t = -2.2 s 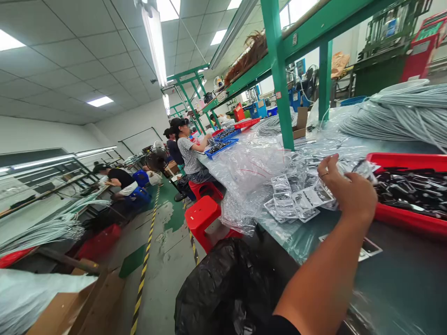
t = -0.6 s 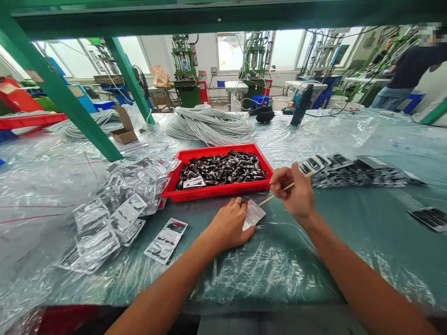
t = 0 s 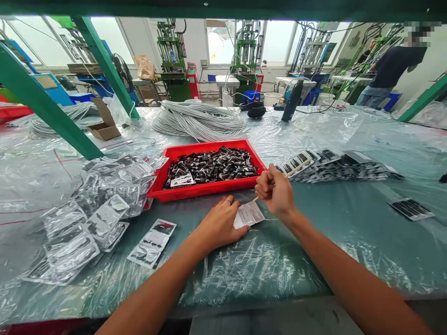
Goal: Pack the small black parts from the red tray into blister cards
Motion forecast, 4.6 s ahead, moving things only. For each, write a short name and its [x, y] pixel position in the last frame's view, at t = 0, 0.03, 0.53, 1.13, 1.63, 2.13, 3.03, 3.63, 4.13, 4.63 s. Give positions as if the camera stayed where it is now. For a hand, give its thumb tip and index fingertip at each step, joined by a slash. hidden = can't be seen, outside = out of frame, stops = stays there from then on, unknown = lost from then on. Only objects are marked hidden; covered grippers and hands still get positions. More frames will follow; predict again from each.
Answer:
thin wooden stick: [274, 185] [273, 185] [265, 182] [270, 186] [259, 183] [267, 193] [273, 206] stops
clear blister card with printed backing: [249, 215] [249, 215] [249, 216] [249, 216] [250, 217] [247, 218] [244, 192] [231, 183] [232, 187] [224, 186]
left hand: [247, 228]/[240, 210] [247, 228]/[241, 210] [248, 227]/[243, 211] [251, 228]/[243, 211] [254, 228]/[247, 210] [252, 231]/[244, 213] [239, 195]/[235, 188] [224, 184]/[220, 182] [232, 190]/[223, 185] [217, 174]/[213, 177]
right hand: [266, 163]/[265, 191] [265, 163]/[266, 191] [244, 175]/[257, 199] [252, 174]/[256, 199] [240, 185]/[258, 203] [244, 182]/[249, 207] [264, 184]/[256, 186] [219, 193]/[225, 181] [229, 197]/[230, 189] [236, 173]/[235, 158]

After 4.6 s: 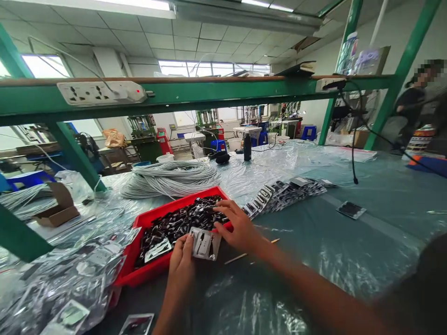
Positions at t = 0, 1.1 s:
clear blister card with printed backing: [205, 244] [151, 234]
left hand: [195, 235]/[193, 237] [150, 233]/[146, 233]
right hand: [212, 228]/[210, 213] [181, 221]/[178, 208]

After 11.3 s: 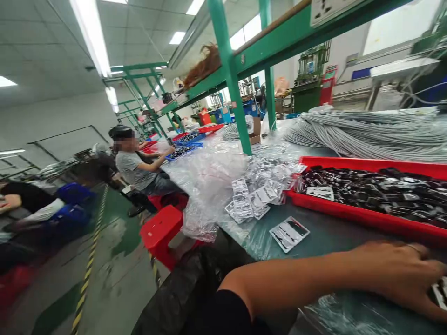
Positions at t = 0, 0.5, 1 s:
clear blister card with printed backing: [439, 292] outside outside
left hand: outside outside/[441, 230] outside/[419, 233]

